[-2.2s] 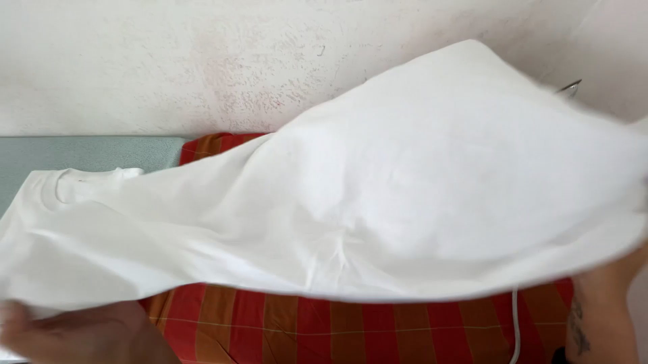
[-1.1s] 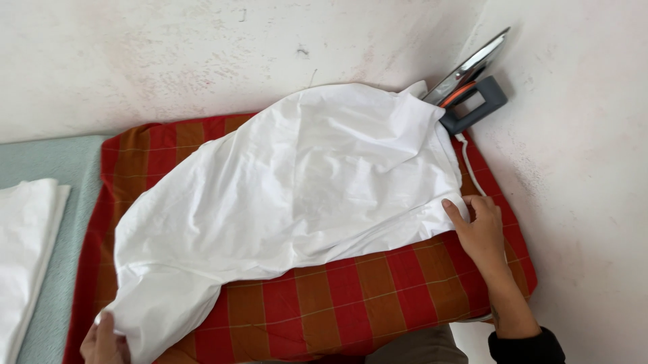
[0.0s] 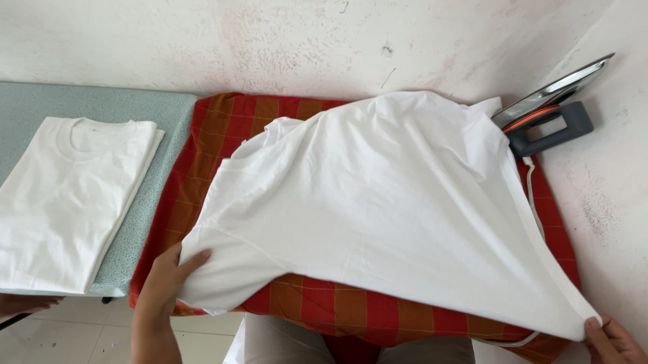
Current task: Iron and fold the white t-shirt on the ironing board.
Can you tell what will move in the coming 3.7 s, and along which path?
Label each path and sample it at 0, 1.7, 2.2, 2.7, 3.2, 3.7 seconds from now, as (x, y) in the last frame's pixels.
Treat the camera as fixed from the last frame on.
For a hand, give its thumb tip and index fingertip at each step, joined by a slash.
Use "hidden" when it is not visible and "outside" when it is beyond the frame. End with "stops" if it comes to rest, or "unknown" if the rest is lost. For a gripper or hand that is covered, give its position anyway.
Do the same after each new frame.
white t-shirt: (364, 202) hidden (377, 161) outside (348, 176) (352, 201)

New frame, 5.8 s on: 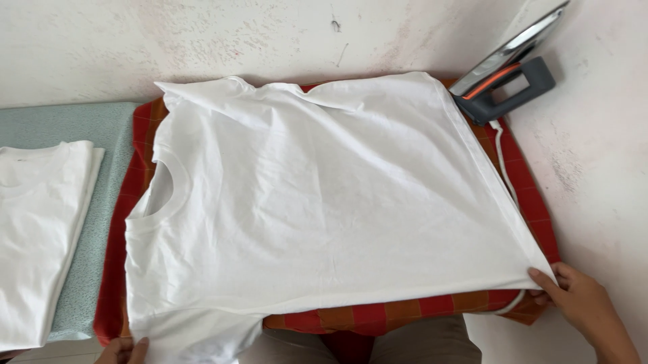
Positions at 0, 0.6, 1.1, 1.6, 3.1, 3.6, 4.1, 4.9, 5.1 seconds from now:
white t-shirt: (319, 197) (325, 209) (321, 212) (324, 205) (316, 144) stops
grey and orange clothes iron: (503, 76) (503, 76) (503, 76) (503, 76) (503, 76) (503, 76) (487, 32) (430, 139) (428, 149)
left hand: (136, 339)/(137, 347) (171, 154)/(151, 151) (168, 125)/(169, 132) (157, 119)/(152, 117) (292, 204)/(281, 169) (298, 205)/(282, 176) (272, 211)/(256, 187) (277, 210)/(261, 189) (277, 209)/(260, 188)
right hand: (532, 272)/(538, 286) (438, 129)/(440, 119) (435, 97)/(441, 94) (482, 76)/(487, 70) (360, 201)/(368, 162) (398, 203)/(411, 172) (496, 65)/(516, 61) (417, 152)/(444, 137) (402, 164)/(425, 146)

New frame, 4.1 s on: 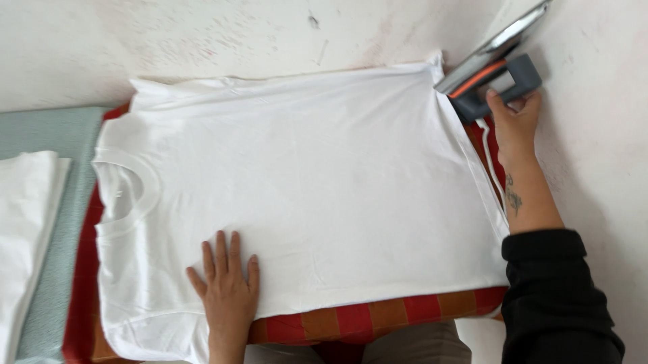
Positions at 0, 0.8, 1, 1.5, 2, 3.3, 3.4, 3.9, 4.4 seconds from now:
grey and orange clothes iron: (491, 73) (431, 221) (430, 229) (500, 325) (508, 340) (197, 240) (183, 230) (123, 217) (111, 214)
left hand: (254, 260)/(235, 234) (259, 258)/(241, 233) (259, 258)/(240, 233) (251, 258)/(232, 233) (154, 276)/(153, 253) (74, 236)/(50, 237) (75, 235)/(56, 236) (96, 255)/(80, 261) (94, 267)/(79, 272)
right hand: (496, 93)/(517, 87) (412, 196)/(441, 176) (395, 208)/(420, 183) (445, 266)/(473, 232) (448, 257)/(475, 227) (181, 199)/(226, 184) (165, 203)/(209, 183) (94, 196)/(139, 184) (83, 209)/(126, 180)

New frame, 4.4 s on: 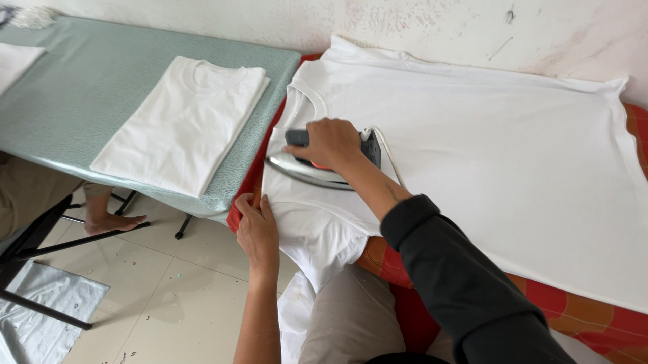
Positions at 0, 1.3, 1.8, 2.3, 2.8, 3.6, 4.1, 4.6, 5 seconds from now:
grey and orange clothes iron: (324, 160) (536, 199) (505, 217) (425, 211) (393, 203) (636, 252) (570, 258) (514, 225) (393, 183)
left hand: (263, 198)/(251, 198) (292, 166)/(272, 155) (296, 167)/(276, 155) (296, 168)/(275, 155) (294, 169)/(274, 157) (291, 170)/(271, 157) (291, 169)/(271, 156) (291, 168)/(271, 154) (290, 166)/(270, 150)
right hand: (289, 152)/(316, 143) (508, 167)/(547, 179) (472, 196)/(513, 202) (394, 197)/(424, 189) (359, 191)/(389, 180) (614, 209)/outside (545, 244)/(582, 237) (487, 211)/(522, 210) (360, 170)/(398, 170)

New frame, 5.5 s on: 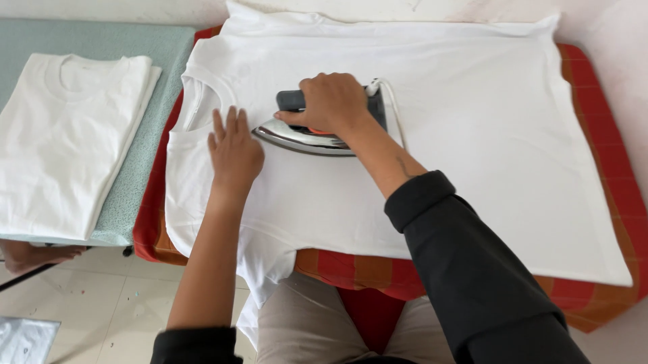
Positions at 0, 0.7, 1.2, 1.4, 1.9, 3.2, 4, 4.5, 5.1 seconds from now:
grey and orange clothes iron: (316, 123) (302, 101) (327, 121) (399, 129) (502, 154) (501, 234) (433, 220) (372, 187) (534, 122)
left hand: (247, 143)/(240, 114) (233, 116)/(222, 89) (262, 109)/(238, 96) (272, 113)/(238, 98) (328, 154)/(321, 128) (302, 167)/(289, 145) (302, 167)/(288, 146) (304, 159)/(278, 146) (303, 157)/(279, 144)
right hand: (280, 117)/(313, 103) (259, 80)/(298, 79) (295, 94)/(323, 94) (372, 99)/(406, 99) (480, 119)/(516, 126) (484, 225)/(511, 207) (414, 220)/(441, 197) (343, 171)/(377, 159) (528, 84)/(561, 92)

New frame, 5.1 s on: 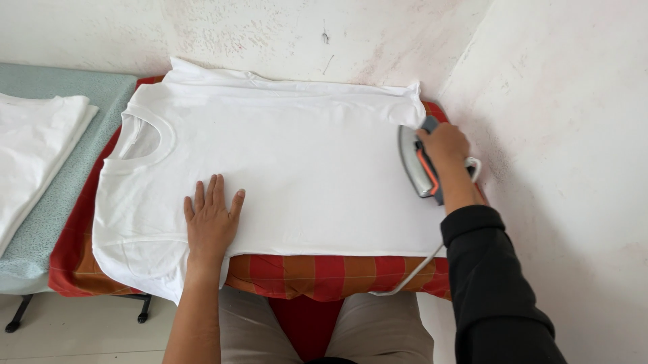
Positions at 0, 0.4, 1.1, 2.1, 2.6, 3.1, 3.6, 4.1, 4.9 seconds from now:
white t-shirt: (278, 167) (278, 167) (278, 167) (278, 167) (278, 167) (278, 167) (291, 181) (290, 172) (300, 198)
grey and orange clothes iron: (425, 160) (430, 189) (330, 223) (428, 152) (436, 199) (431, 240) (398, 235) (297, 238) (219, 245)
left hand: (242, 189)/(219, 180) (243, 193)/(221, 183) (233, 198)/(222, 184) (229, 201)/(221, 179) (229, 207)/(222, 186) (179, 240)/(165, 218) (179, 324)/(156, 319) (138, 352)/(150, 323) (151, 344)/(156, 323)
right hand: (416, 132)/(438, 138) (415, 163)/(440, 173) (312, 216)/(332, 199) (424, 119)/(445, 136) (428, 169)/(454, 178) (414, 227)/(440, 221) (378, 228)/(399, 211) (268, 229)/(305, 218) (179, 239)/(224, 222)

